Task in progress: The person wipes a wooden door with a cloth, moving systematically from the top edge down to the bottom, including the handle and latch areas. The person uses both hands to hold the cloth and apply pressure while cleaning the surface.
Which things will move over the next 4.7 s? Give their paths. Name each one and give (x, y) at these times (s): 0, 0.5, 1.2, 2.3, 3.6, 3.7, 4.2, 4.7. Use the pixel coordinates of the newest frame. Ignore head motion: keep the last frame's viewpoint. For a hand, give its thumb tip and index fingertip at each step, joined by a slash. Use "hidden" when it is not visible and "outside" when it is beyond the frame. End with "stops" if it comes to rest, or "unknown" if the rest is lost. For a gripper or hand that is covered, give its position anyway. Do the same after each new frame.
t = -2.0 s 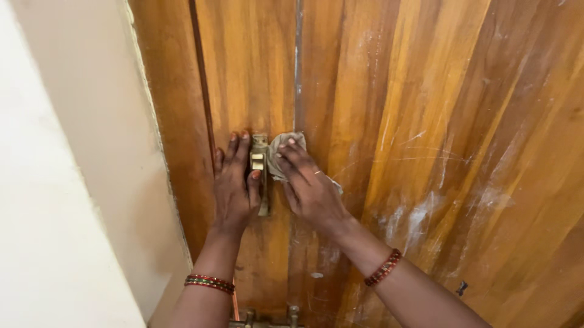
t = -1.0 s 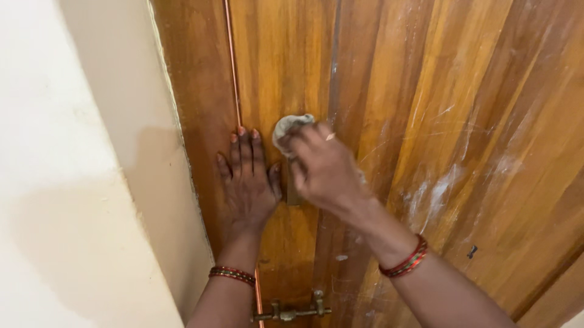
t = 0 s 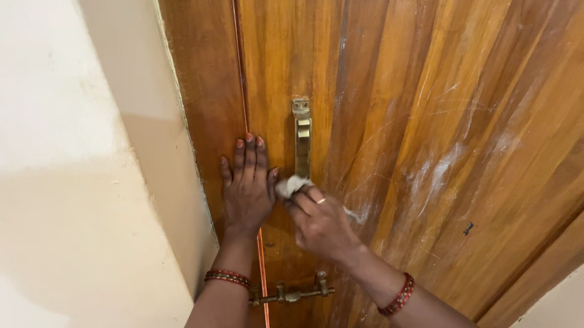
grey cleaning cloth: (294, 188) (237, 96) (258, 196) (299, 263) (282, 274) (292, 272) (302, 272) (326, 264)
left hand: (273, 170)/(257, 140) (264, 209)/(251, 184) (254, 234)/(234, 209) (275, 257)/(267, 234) (268, 297)/(266, 268) (270, 302)/(274, 270) (285, 304)/(292, 278) (291, 300)/(300, 273)
right hand: (300, 209)/(287, 199) (241, 147)/(224, 113) (275, 229)/(257, 207) (315, 278)/(294, 268) (297, 292)/(280, 280) (313, 292)/(296, 280) (319, 294)/(304, 279) (340, 287)/(325, 271)

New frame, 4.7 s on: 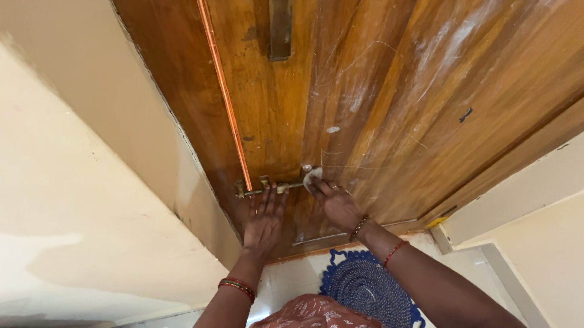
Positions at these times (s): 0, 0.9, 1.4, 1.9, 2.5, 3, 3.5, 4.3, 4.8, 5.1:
grey cleaning cloth: (313, 179) (296, 194) (286, 203) (314, 201) (278, 193) (281, 178) (287, 204) (286, 187) (283, 182) (285, 218)
left hand: (276, 216)/(284, 190) (262, 223)/(264, 192) (263, 227)/(266, 200) (281, 206)/(276, 200) (279, 212)/(276, 207) (277, 209)/(277, 207) (274, 210)/(276, 206) (274, 207)/(274, 203) (274, 209)/(273, 205) (284, 218)/(276, 212)
right hand: (328, 201)/(312, 186) (312, 212)/(298, 194) (298, 216)/(287, 207) (320, 186)/(311, 181) (287, 217)/(275, 197) (288, 192)/(280, 172) (296, 213)/(285, 196) (289, 208)/(277, 190) (282, 199)/(271, 182) (297, 221)/(286, 209)

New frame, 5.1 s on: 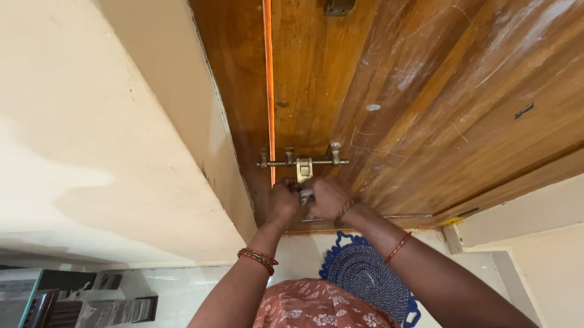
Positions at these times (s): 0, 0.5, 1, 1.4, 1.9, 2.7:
grey cleaning cloth: (307, 195) (312, 181) (313, 167) (322, 159) (333, 155) (335, 178)
left hand: (305, 195)/(297, 187) (297, 190)/(297, 185) (298, 188)/(299, 183) (302, 183)/(300, 186) stops
right hand: (318, 200)/(308, 186) (313, 197)/(309, 183) (311, 191)/(301, 172) (313, 180)/(305, 161) (340, 161)/(330, 145) (340, 184)/(334, 171)

